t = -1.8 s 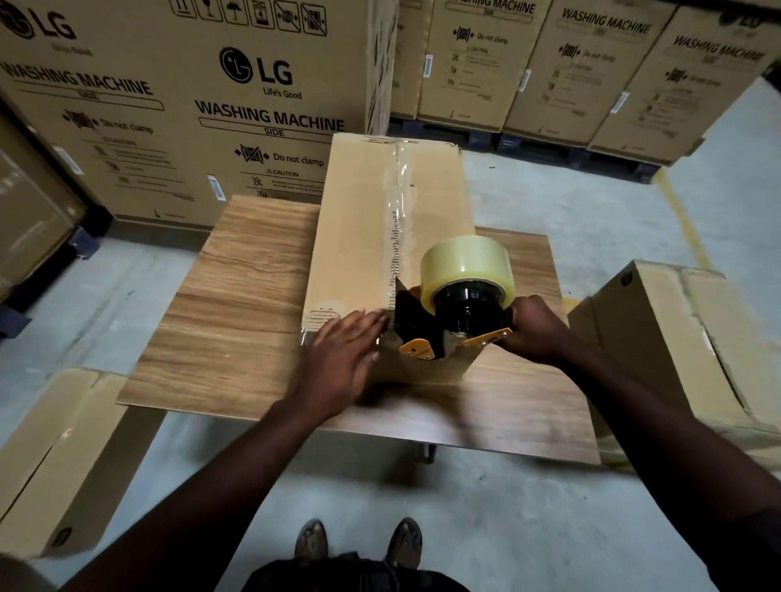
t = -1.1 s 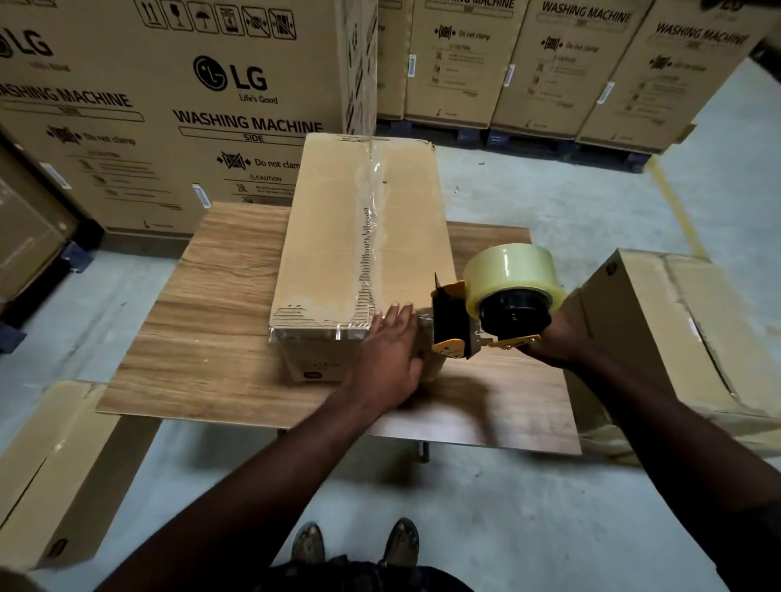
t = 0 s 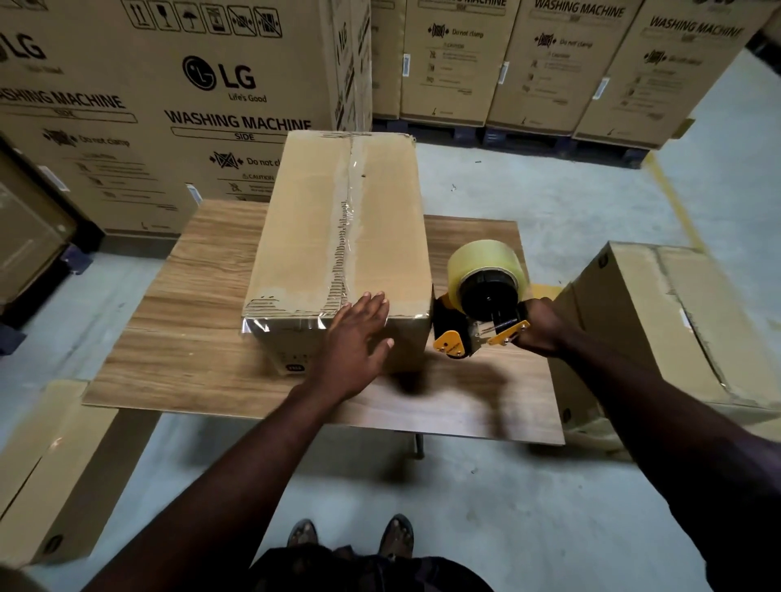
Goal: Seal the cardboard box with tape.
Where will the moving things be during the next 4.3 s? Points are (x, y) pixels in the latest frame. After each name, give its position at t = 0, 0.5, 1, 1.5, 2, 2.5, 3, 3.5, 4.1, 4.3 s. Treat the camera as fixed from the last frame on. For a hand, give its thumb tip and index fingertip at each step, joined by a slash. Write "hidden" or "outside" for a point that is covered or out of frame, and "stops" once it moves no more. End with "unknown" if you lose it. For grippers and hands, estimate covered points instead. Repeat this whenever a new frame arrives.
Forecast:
orange and black tape dispenser with clear tape roll: (486, 304) (508, 349) (503, 354) stops
left hand: (389, 340)/(387, 301) (387, 341)/(386, 301) (387, 343)/(387, 300) (383, 351)/(386, 300) (394, 309)/(383, 303) (385, 329)/(384, 303) (384, 338)/(382, 305) (390, 326)/(383, 302) (362, 325)/(359, 304) (358, 331)/(356, 304)
right hand: (510, 332)/(521, 336) (488, 399)/(499, 402) (463, 331)/(458, 356) (423, 318)/(430, 303) (432, 303)/(433, 281) (446, 335)/(421, 293) (415, 324)/(411, 308) (408, 321)/(405, 310) (386, 322)/(391, 318) (376, 323)/(389, 315)

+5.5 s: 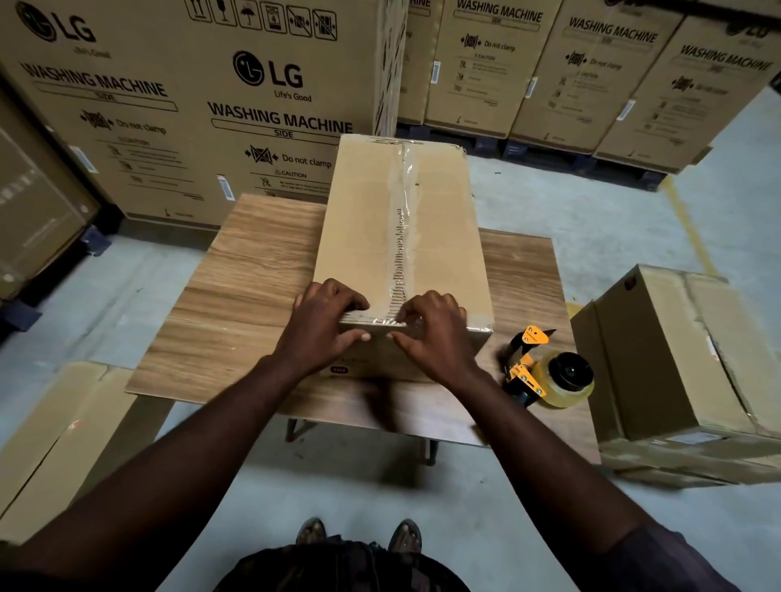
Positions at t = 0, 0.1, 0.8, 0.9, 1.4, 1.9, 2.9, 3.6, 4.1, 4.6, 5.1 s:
plain brown cardboard box: (402, 245) (401, 245) (398, 244) (398, 243) (396, 245) (398, 243) (401, 242) (366, 249) (358, 265) (368, 253) (370, 241)
left hand: (366, 336)/(365, 304) (368, 327)/(364, 303) (331, 338)/(334, 303) (333, 328)/(333, 300) (313, 327)/(303, 324) (332, 358)/(337, 350) (305, 268)/(311, 264) (315, 325)/(327, 321) (357, 344)/(346, 310) (288, 283)/(273, 265) (283, 316)/(264, 291)
right hand: (391, 333)/(401, 319) (367, 329)/(379, 319) (351, 331)/(353, 317) (338, 325)/(344, 312) (329, 324)/(345, 311) (305, 329)/(327, 306) (316, 331)/(330, 285) (337, 375)/(332, 329) (422, 384)/(414, 339) (398, 351)/(444, 305) (437, 259)/(473, 250)

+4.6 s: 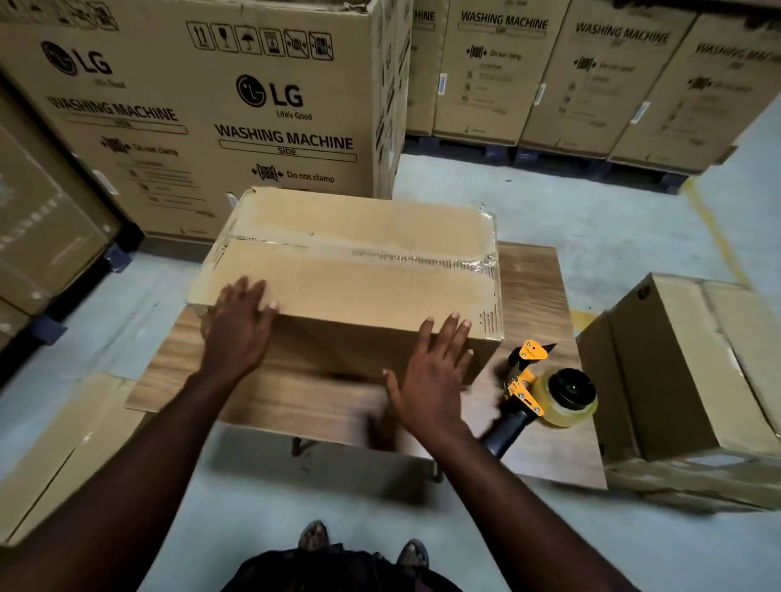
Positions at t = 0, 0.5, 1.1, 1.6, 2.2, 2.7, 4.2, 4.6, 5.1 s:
plain brown cardboard box: (354, 271) (368, 260) (376, 258) (369, 245) (388, 257) (384, 258) (375, 252) stops
orange and black tape dispenser with clear tape roll: (544, 394) (544, 394) (544, 394) (544, 394) (544, 394) (548, 392) (524, 254) (414, 283) (368, 303)
left hand: (273, 302)/(261, 284) (269, 334)/(252, 310) (248, 303)/(250, 277) (289, 321)/(300, 297) (363, 375)/(364, 341) (339, 352)/(344, 322) (372, 279)/(394, 289) (335, 327)/(343, 325) (294, 333)/(302, 333)
right hand: (384, 370)/(432, 322) (426, 275)/(465, 265) (239, 340)/(262, 307) (369, 346)/(357, 310) (451, 347)/(432, 323) (514, 395)/(518, 388) (477, 297)/(482, 306) (403, 335)/(406, 326) (379, 342)/(395, 348)

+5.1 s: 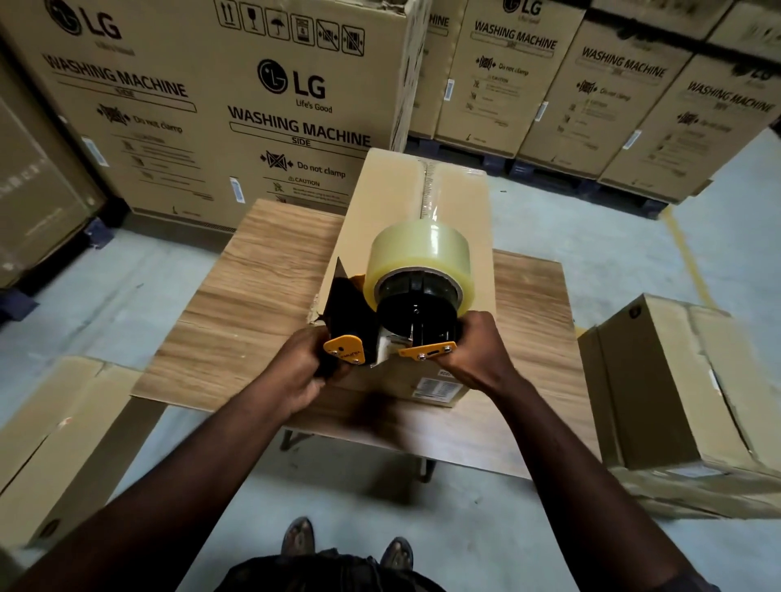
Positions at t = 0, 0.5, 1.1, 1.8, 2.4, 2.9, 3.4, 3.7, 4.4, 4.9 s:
plain brown cardboard box: (409, 250) (409, 250) (409, 250) (409, 250) (412, 258) (411, 257) (410, 261) (414, 263) (421, 263) (424, 266)
orange and black tape dispenser with clear tape roll: (405, 305) (381, 297) (374, 303) (372, 304) (374, 305) (462, 323) (458, 320) (512, 330) (531, 341) (572, 360)
left hand: (337, 331)/(349, 331) (303, 305)/(314, 314) (308, 312)/(313, 307) (306, 328)/(314, 335) (313, 319)/(319, 303) (316, 314)/(324, 306) (386, 378)/(380, 319) (383, 377)/(383, 323) (435, 381)/(450, 332) (443, 376)/(451, 337)
right hand: (422, 346)/(439, 353) (413, 329)/(440, 331) (410, 335)/(434, 333) (408, 333)/(430, 333) (411, 338)/(436, 338) (490, 351)/(503, 358) (479, 352)/(500, 364) (528, 358)/(534, 367) (539, 366)/(535, 366) (585, 380)/(589, 387)

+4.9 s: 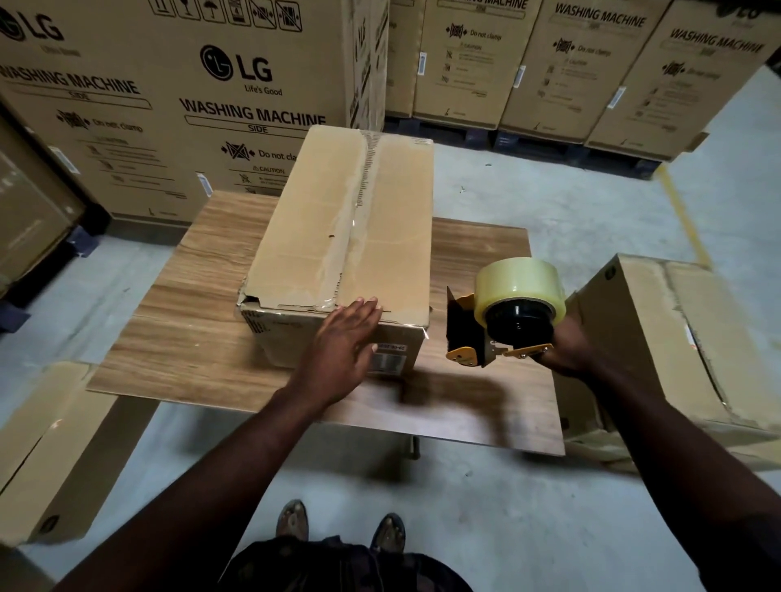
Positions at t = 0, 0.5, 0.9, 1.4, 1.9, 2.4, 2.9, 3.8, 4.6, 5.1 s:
orange and black tape dispenser with clear tape roll: (506, 320) (474, 320) (490, 354) (503, 357) stops
left hand: (372, 346)/(379, 306) (379, 341)/(377, 300) (377, 344)/(377, 303) (377, 344)/(377, 302) (372, 348)/(377, 304) (380, 323)/(380, 307) (376, 325)/(376, 311) (382, 330)/(375, 310) (382, 328)/(375, 310) (343, 327)/(345, 313)
right hand: (520, 339)/(529, 347) (494, 353)/(510, 356) (493, 404)/(498, 411) (471, 364)/(489, 391) (419, 329)/(422, 319) (411, 340)/(427, 317) (424, 335)/(418, 302) (420, 328)/(410, 318) (403, 331)/(407, 323) (386, 333)/(385, 322)

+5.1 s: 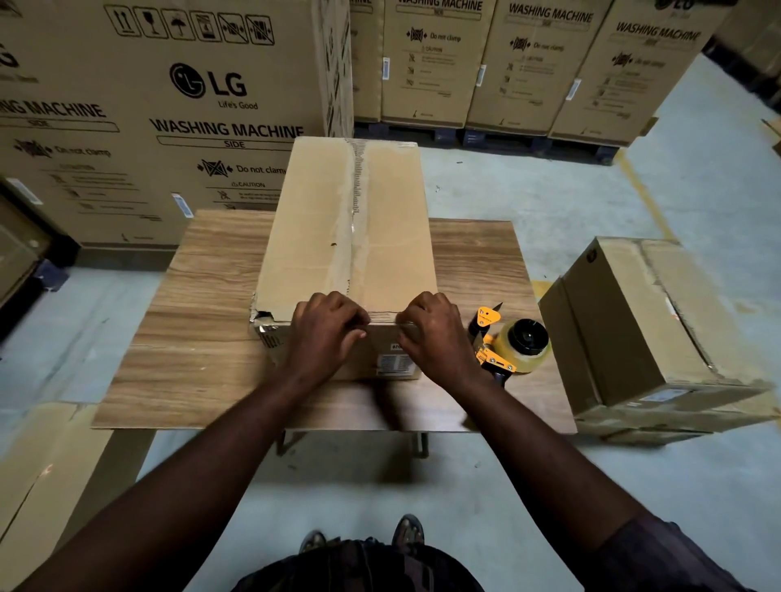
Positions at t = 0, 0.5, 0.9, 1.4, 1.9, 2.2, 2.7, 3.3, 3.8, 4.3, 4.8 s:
plain brown cardboard box: (350, 244) (348, 245) (348, 244) (345, 244) (340, 243) (338, 241) (333, 239) (338, 241) (338, 241) (341, 244) (343, 248)
left hand: (360, 333)/(362, 319) (333, 340)/(340, 318) (304, 338)/(309, 318) (292, 335)/(288, 318) (286, 332)/(284, 318) (280, 330)/(282, 316) (268, 336)/(247, 320) (265, 346)/(248, 337) (287, 365)/(250, 319) (297, 379)/(247, 320) (295, 352)/(278, 298)
right hand: (403, 334)/(402, 324) (388, 339)/(380, 321) (370, 338)/(363, 316) (330, 331)/(338, 317) (301, 325)/(316, 317) (287, 329)/(300, 317) (264, 323)/(272, 318) (262, 337)/(272, 317) (268, 329)/(269, 318) (279, 320)/(276, 318) (282, 360)/(289, 312)

